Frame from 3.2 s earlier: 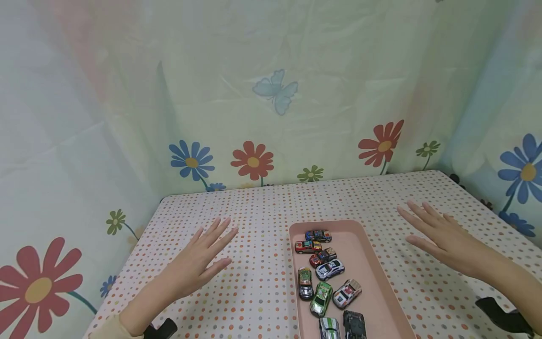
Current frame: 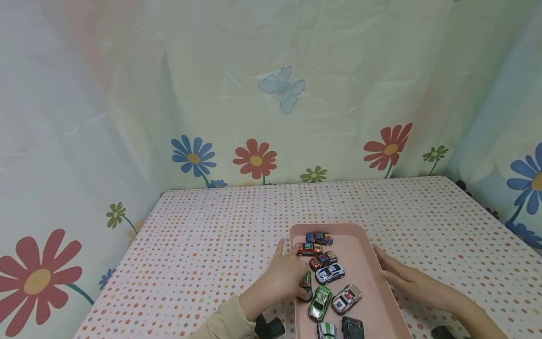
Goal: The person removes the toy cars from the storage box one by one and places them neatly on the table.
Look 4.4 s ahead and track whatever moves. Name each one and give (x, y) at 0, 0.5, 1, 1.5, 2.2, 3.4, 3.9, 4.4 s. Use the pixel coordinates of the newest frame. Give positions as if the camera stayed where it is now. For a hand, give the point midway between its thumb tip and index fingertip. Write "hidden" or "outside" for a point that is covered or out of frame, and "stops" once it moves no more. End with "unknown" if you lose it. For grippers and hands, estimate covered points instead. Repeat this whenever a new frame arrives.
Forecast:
green and red toy car: (306, 282) (306, 283) (307, 282) (310, 282) (318, 275) (279, 230) (275, 228) (278, 234)
left hand: (319, 292) (320, 290) (320, 289) (326, 282) (336, 272) (294, 223) (290, 221) (293, 227)

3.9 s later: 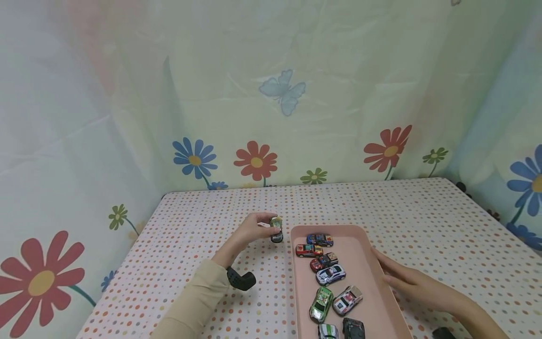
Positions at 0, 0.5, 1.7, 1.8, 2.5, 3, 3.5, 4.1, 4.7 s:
left hand: (291, 222) (293, 229) (290, 232) (289, 230) (330, 235) (342, 290) (341, 300) (339, 304) (342, 306)

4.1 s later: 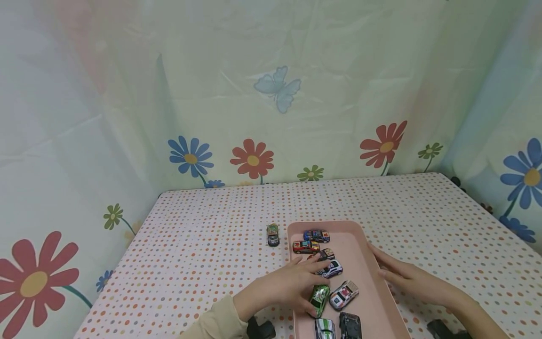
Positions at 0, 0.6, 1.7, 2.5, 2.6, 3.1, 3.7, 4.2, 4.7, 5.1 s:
bright green toy car: (319, 299) (322, 300) (327, 301) (328, 298) (326, 296) (304, 264) (267, 233) (254, 233) stops
left hand: (336, 300) (339, 301) (345, 300) (344, 296) (342, 292) (319, 256) (280, 226) (267, 226) stops

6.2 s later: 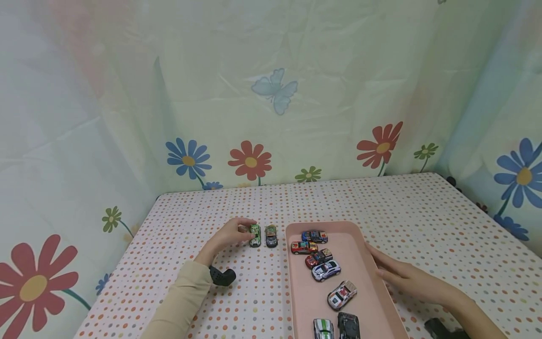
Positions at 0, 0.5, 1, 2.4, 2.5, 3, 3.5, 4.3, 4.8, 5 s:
white toy car with green stripes: (324, 331) (324, 331) (324, 331) (324, 331) (324, 331) (325, 331) (329, 330) (337, 337) (333, 315) (325, 301)
left hand: (268, 229) (269, 223) (285, 209) (339, 324) (339, 326) (341, 334) (348, 335) (350, 337) (343, 308) (334, 292)

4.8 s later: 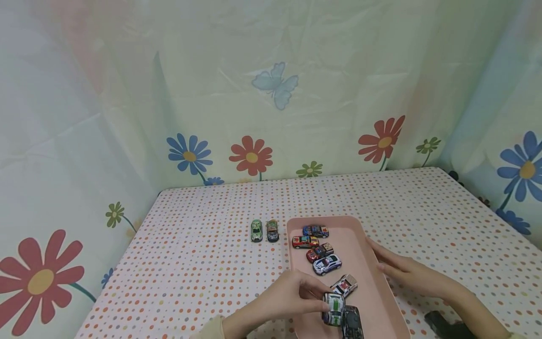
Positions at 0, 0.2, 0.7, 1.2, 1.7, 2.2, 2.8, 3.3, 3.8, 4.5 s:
white toy car with green stripes: (334, 309) (326, 295) (306, 266) (275, 247) (245, 239) (241, 242) stops
left hand: (343, 302) (334, 286) (312, 258) (282, 240) (253, 232) (249, 236) (249, 235) (248, 238) (245, 240) (263, 229)

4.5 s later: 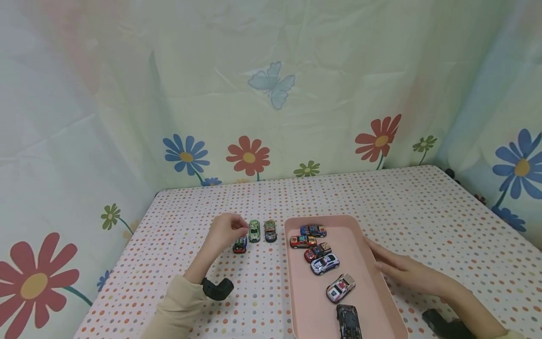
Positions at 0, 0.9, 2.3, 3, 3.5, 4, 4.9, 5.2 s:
black toy armored vehicle: (349, 322) (349, 322) (349, 324) (348, 324) (352, 324) (353, 324) (337, 292) (326, 280)
left hand: (260, 229) (361, 292) (362, 320) (361, 316) (363, 320) (365, 319) (347, 284) (335, 271)

